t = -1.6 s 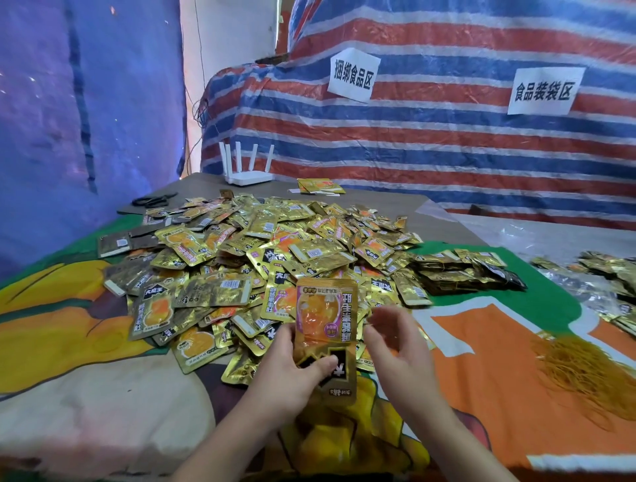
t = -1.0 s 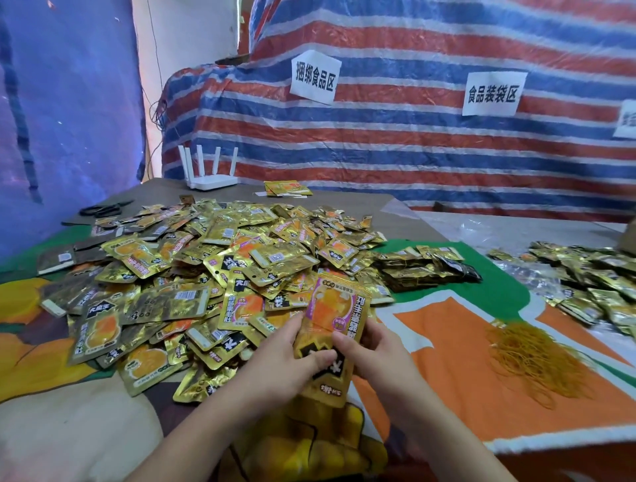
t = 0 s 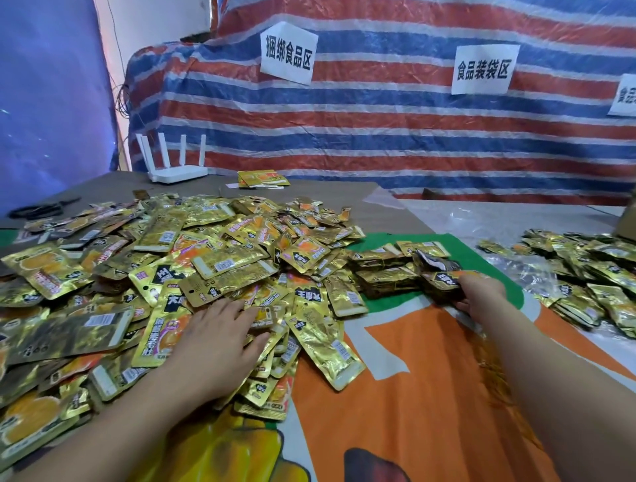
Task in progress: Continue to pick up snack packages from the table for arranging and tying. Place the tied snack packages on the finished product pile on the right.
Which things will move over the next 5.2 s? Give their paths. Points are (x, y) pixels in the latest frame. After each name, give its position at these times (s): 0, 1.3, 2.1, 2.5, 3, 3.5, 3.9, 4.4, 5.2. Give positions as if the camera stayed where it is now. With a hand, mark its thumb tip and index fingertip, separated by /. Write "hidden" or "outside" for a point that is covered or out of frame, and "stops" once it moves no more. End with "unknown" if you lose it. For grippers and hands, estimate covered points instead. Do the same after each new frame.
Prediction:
bundle of gold snack packets: hidden hidden (155, 306) (146, 305) (179, 289) (57, 298) (81, 338) (55, 326) (172, 305)
left hand: (267, 329)/(257, 300) (165, 316)/(148, 323) (141, 319)/(133, 289) (164, 291)/(136, 261) (189, 292)/(165, 267) (83, 293)/(79, 264) (83, 348)/(107, 306) (63, 331)/(76, 301) (180, 298)/(160, 252)
right hand: (453, 281)/(463, 284) (230, 294)/(224, 285) (253, 297)/(218, 291) (243, 275)/(248, 267) (231, 287)/(230, 266) (241, 295)/(237, 286) (205, 319)/(204, 303) (200, 297)/(197, 283) (156, 294)/(177, 267)

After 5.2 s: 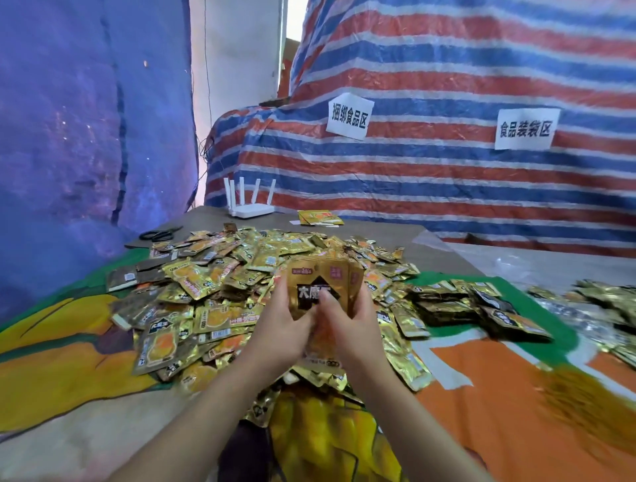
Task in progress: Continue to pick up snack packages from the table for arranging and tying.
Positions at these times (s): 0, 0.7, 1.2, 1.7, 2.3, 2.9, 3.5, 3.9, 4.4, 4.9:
bundle of gold snack packets: (320, 303) (332, 366) (328, 376) (322, 381) (323, 381) (324, 382) (326, 384) (330, 384) (325, 382) (310, 371)
yellow rubber band: hidden hidden hidden hidden hidden hidden (473, 353) (381, 318) (314, 348) (330, 375)
left hand: (323, 299)/(311, 268) (330, 391)/(320, 351) (326, 395)/(319, 365) (333, 393)/(321, 372) (333, 391)/(323, 372) (334, 391)/(322, 371) (336, 391)/(324, 366) (339, 391)/(326, 365) (330, 386)/(319, 361) (319, 372)/(303, 360)
right hand: (318, 293)/(324, 279) (317, 375)/(331, 348) (318, 383)/(327, 358) (404, 352)/(403, 357) (567, 411)/(561, 415) (560, 397)/(562, 404) (468, 341)/(461, 345) (378, 331)/(369, 316) (311, 373)/(318, 343) (333, 369)/(341, 374)

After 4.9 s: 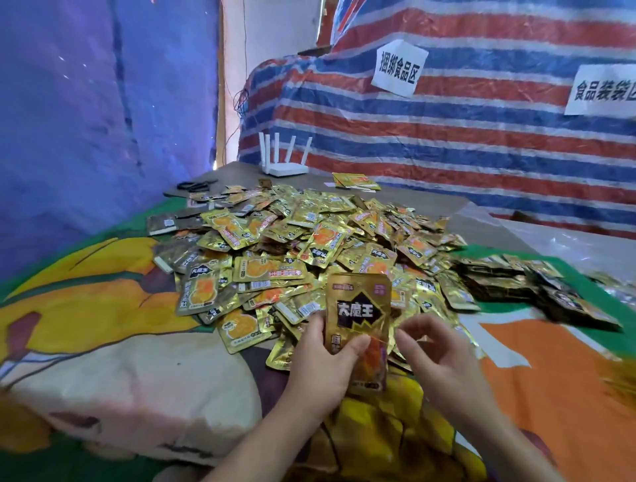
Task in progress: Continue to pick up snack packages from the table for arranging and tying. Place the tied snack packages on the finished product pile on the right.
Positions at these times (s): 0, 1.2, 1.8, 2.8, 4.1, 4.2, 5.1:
bundle of gold snack packets: (358, 330) (421, 326) (521, 299) (515, 307) (520, 301) stops
bundle of gold snack packets: hidden hidden hidden hidden (350, 331) (343, 334) (329, 305)
yellow rubber band: (383, 336) (423, 323) hidden hidden hidden hidden hidden
left hand: (368, 331)/(351, 318) (430, 304)/(410, 294) (385, 310)/(369, 284) (374, 292)/(372, 289) (338, 336)/(329, 308) (337, 336)/(330, 305) (335, 305)/(326, 293)
right hand: (386, 330)/(396, 335) (420, 321)/(421, 304) (525, 289)/(533, 304) (539, 315)/(550, 327) (380, 301)/(354, 277) (381, 308)/(357, 291) (375, 309)/(371, 307)

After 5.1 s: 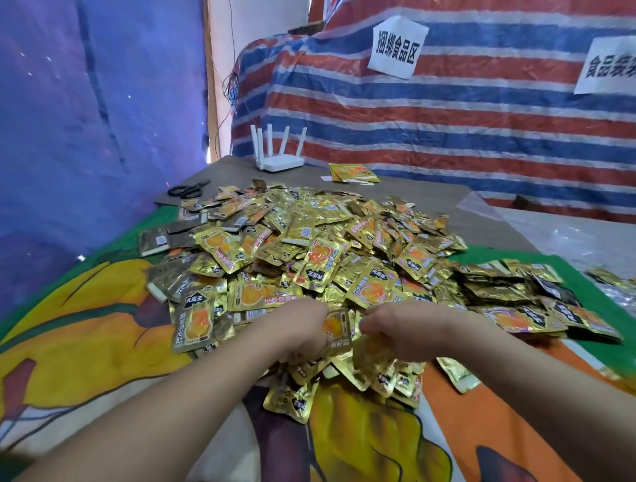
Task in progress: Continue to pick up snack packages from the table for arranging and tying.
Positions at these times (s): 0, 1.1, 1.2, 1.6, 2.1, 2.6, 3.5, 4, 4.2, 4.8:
bundle of gold snack packets: (326, 336) (273, 290) (265, 285) (266, 296) (265, 284) (268, 287) (257, 312) (277, 299) (330, 296) (371, 374)
left hand: (333, 337)/(324, 321) (285, 292)/(281, 279) (273, 288)/(270, 270) (271, 299)/(267, 274) (270, 282)/(265, 254) (271, 280)/(254, 263) (263, 302)/(228, 293) (285, 288)/(279, 281) (332, 281)/(324, 272) (377, 384)/(353, 336)
right hand: (372, 344)/(369, 340) (390, 275)/(398, 280) (385, 275)/(392, 280) (384, 281)/(387, 279) (384, 284)/(387, 284) (376, 286)/(382, 284) (315, 284)/(314, 277) (353, 261)/(355, 242) (353, 271)/(353, 249) (362, 380)/(376, 343)

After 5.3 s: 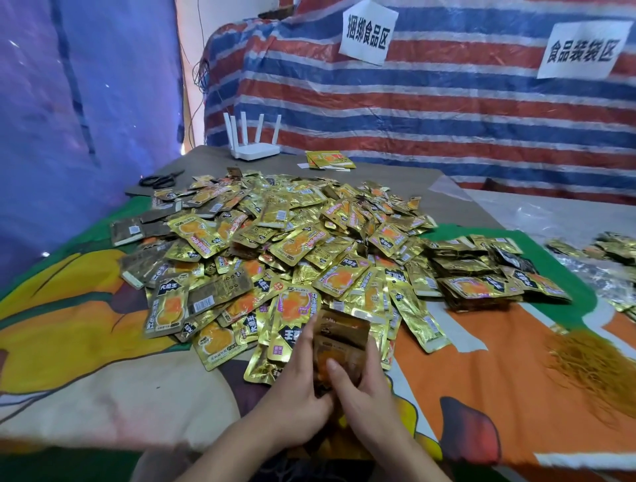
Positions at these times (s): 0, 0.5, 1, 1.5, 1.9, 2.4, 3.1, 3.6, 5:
bundle of gold snack packets: (340, 348) (359, 328) (398, 321) (401, 328) (396, 328) (357, 322) (337, 323) (289, 305) (549, 281)
yellow rubber band: hidden hidden hidden hidden hidden (453, 310) (327, 314) (309, 297) hidden
left hand: (346, 382)/(323, 309) (355, 360)/(348, 316) (394, 357)/(388, 323) (393, 346)/(387, 322) (389, 344)/(385, 325) (359, 337)/(356, 320) (338, 341)/(335, 322) (292, 308)/(293, 296) (357, 371)/(363, 318)
right hand: (324, 360)/(333, 328) (343, 338)/(352, 312) (379, 329)/(388, 310) (537, 330)/(534, 331) (543, 355)/(550, 360) (457, 302)/(454, 307) (328, 329)/(332, 300) (322, 292)/(326, 289) (542, 275)/(545, 286)

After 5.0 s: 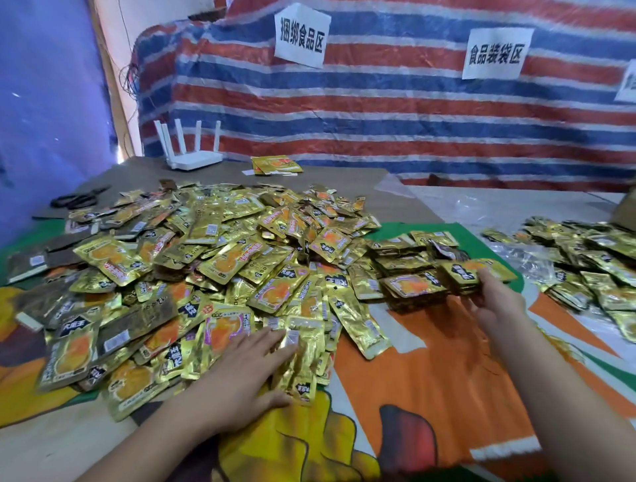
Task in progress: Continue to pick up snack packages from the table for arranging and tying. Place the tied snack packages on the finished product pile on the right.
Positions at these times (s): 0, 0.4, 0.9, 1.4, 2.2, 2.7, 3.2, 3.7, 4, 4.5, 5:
bundle of gold snack packets: (475, 273) (482, 294) (479, 298) (473, 297) (473, 297) (473, 297) (473, 297) (473, 297) (473, 297) hidden hidden
handful of gold snack packets: hidden hidden hidden (228, 349) (210, 324) (164, 331) (191, 331) (189, 338) (158, 285) (11, 314) (35, 377)
handful of gold snack packets: hidden hidden hidden hidden (268, 344) (278, 287) (275, 297) (271, 294) (270, 258) (189, 298) (96, 332)
left hand: (294, 392)/(300, 333) (287, 379)/(287, 321) (286, 377)/(284, 320) (223, 326)/(215, 318) (214, 332)/(210, 313) (178, 333)/(179, 312) (197, 335)/(192, 313) (196, 333)/(187, 324) (162, 275)/(159, 267) (22, 291)/(28, 283) (45, 338)/(19, 334)
right hand: (470, 267)/(475, 277) (490, 291)/(491, 294) (491, 284)/(498, 297) (293, 341)/(273, 334) (285, 340)/(280, 330) (290, 289)/(284, 282) (288, 299)/(255, 278) (279, 301)/(267, 284) (277, 272)/(273, 256) (185, 311)/(182, 289) (110, 327)/(83, 321)

